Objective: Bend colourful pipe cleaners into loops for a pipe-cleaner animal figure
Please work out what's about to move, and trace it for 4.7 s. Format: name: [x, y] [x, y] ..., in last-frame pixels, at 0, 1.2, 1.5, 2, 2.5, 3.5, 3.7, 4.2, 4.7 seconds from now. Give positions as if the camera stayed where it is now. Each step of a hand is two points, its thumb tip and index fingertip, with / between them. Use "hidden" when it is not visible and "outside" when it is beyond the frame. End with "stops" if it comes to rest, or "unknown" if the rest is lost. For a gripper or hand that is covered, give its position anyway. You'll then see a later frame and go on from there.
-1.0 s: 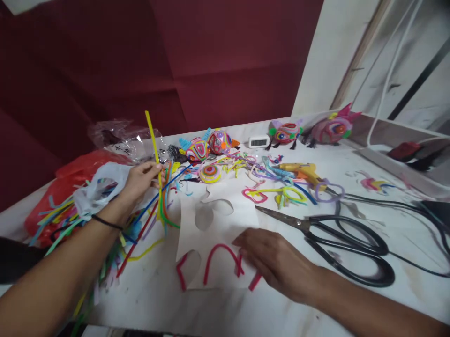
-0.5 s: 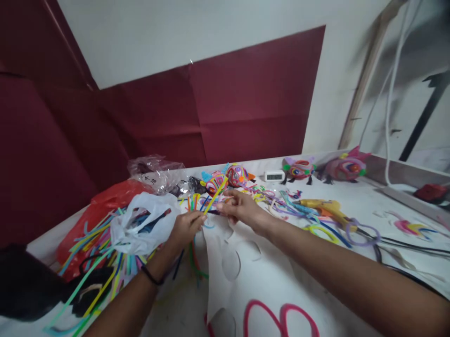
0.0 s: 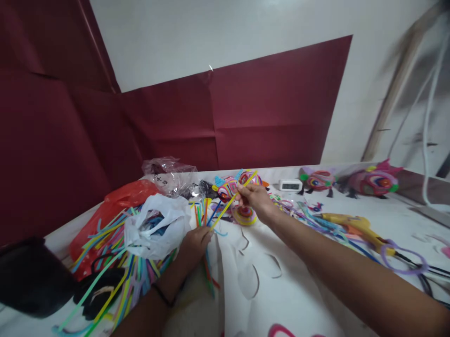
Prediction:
long yellow pipe cleaner: [224, 212] [320, 182] [338, 188] [280, 253] [261, 232] [227, 207] [221, 207] [253, 194] [250, 197]
bunch of multicoloured pipe cleaners: [206, 234] [204, 243] [201, 235] [196, 228] [202, 233] stops
left hand: [212, 232]/[214, 240] [209, 246]/[201, 244] [198, 254]/[199, 243] [192, 240]/[195, 234] [258, 237]/[260, 241] [261, 200]/[258, 203] [259, 197]/[256, 200] [252, 195]/[250, 194] [257, 194]/[255, 202]
right hand: [237, 184]/[237, 194] [338, 170]/[332, 173] [354, 174]/[340, 181] [295, 203]/[291, 217] [277, 210]/[277, 217] [292, 206]/[293, 207] [288, 209]/[282, 208] [280, 202]/[274, 203] [279, 204]/[281, 208]

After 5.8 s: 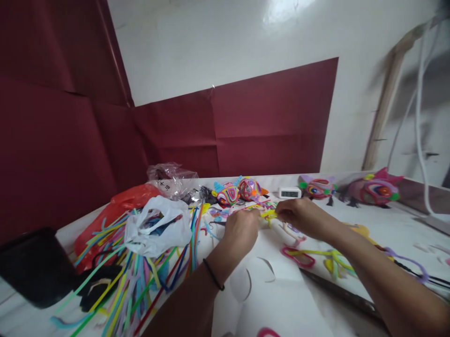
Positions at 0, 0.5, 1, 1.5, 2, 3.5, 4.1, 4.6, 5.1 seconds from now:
long yellow pipe cleaner: [264, 214] [264, 212] [238, 246] [239, 242] [242, 240] [255, 201] [242, 190] [220, 204] [216, 240]
pink and green pipe-cleaner animal with black tassels: [318, 189] [318, 189] [318, 189] [318, 189] [318, 189] [315, 184] [315, 172] [281, 202] [271, 215]
left hand: [259, 218]/[259, 222] [257, 215]/[263, 222] [258, 206]/[260, 210] [260, 204]/[261, 211] [261, 205]/[259, 210] [257, 202]/[253, 212] [244, 191]/[242, 196] [228, 185]/[226, 190] [226, 214]/[224, 219]
right hand: [283, 214]/[279, 222] [276, 212]/[281, 220] [271, 206]/[276, 210] [270, 206]/[274, 210] [265, 208]/[268, 210] [310, 181]/[328, 179] [305, 172]/[327, 167] [271, 205]/[292, 188] unknown

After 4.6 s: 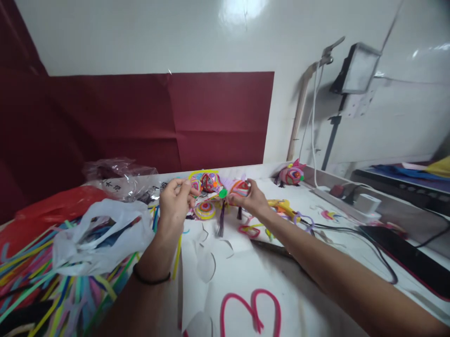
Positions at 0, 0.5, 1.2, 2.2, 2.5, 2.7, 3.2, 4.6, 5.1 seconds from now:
long yellow pipe cleaner: [184, 201] [182, 238] [195, 220] [196, 252] [198, 255] [201, 256] [199, 259] [202, 228] [203, 228]
pink and green pipe-cleaner animal with black tassels: [237, 192] [230, 204] [218, 224] [218, 231] stops
left hand: [191, 182]/[189, 187] [190, 211]/[189, 215] [199, 220]/[198, 222] [200, 224]/[200, 228] [199, 225]/[200, 228] [200, 228]/[203, 229] [201, 230]/[204, 232] [201, 232]/[204, 225] [202, 233]/[204, 230]

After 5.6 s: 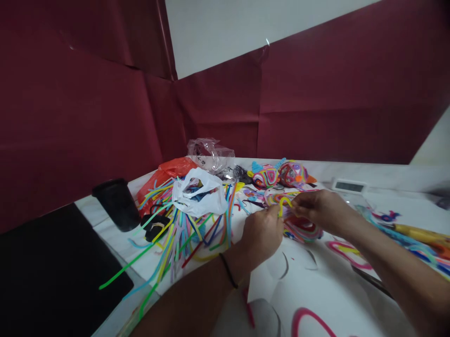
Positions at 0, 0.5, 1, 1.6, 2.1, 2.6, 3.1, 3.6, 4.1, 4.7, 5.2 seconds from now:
long yellow pipe cleaner: [280, 215] [278, 214] [277, 214] [274, 216] [272, 238] [267, 244] [269, 248] stops
left hand: [279, 219]/[280, 214] [278, 217]/[279, 211] [277, 214]/[281, 213] [275, 214]/[281, 214] [274, 215]/[277, 225] [271, 216]/[274, 223] [275, 215]/[277, 223] [275, 215]/[277, 223] [275, 216]/[279, 223] [280, 220]/[279, 219] [280, 218]/[281, 220]
right hand: [296, 208]/[295, 214] [299, 208]/[296, 211] [302, 208]/[298, 211] [301, 205]/[292, 205] [297, 206]/[289, 208] [294, 207]/[284, 208] [292, 205]/[281, 205] [293, 205]/[283, 204] [294, 208]/[289, 207] stops

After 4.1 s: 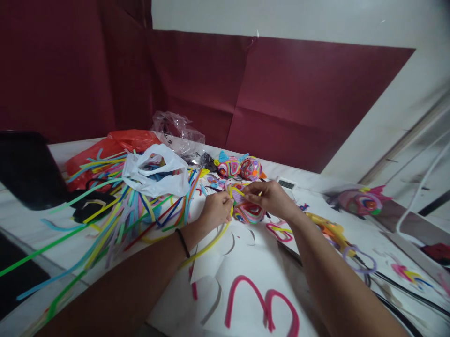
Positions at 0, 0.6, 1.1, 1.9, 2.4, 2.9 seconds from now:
left hand: [231, 202]/[233, 208] [234, 206]/[233, 205] [234, 205]/[235, 206] [239, 205]/[234, 204] stops

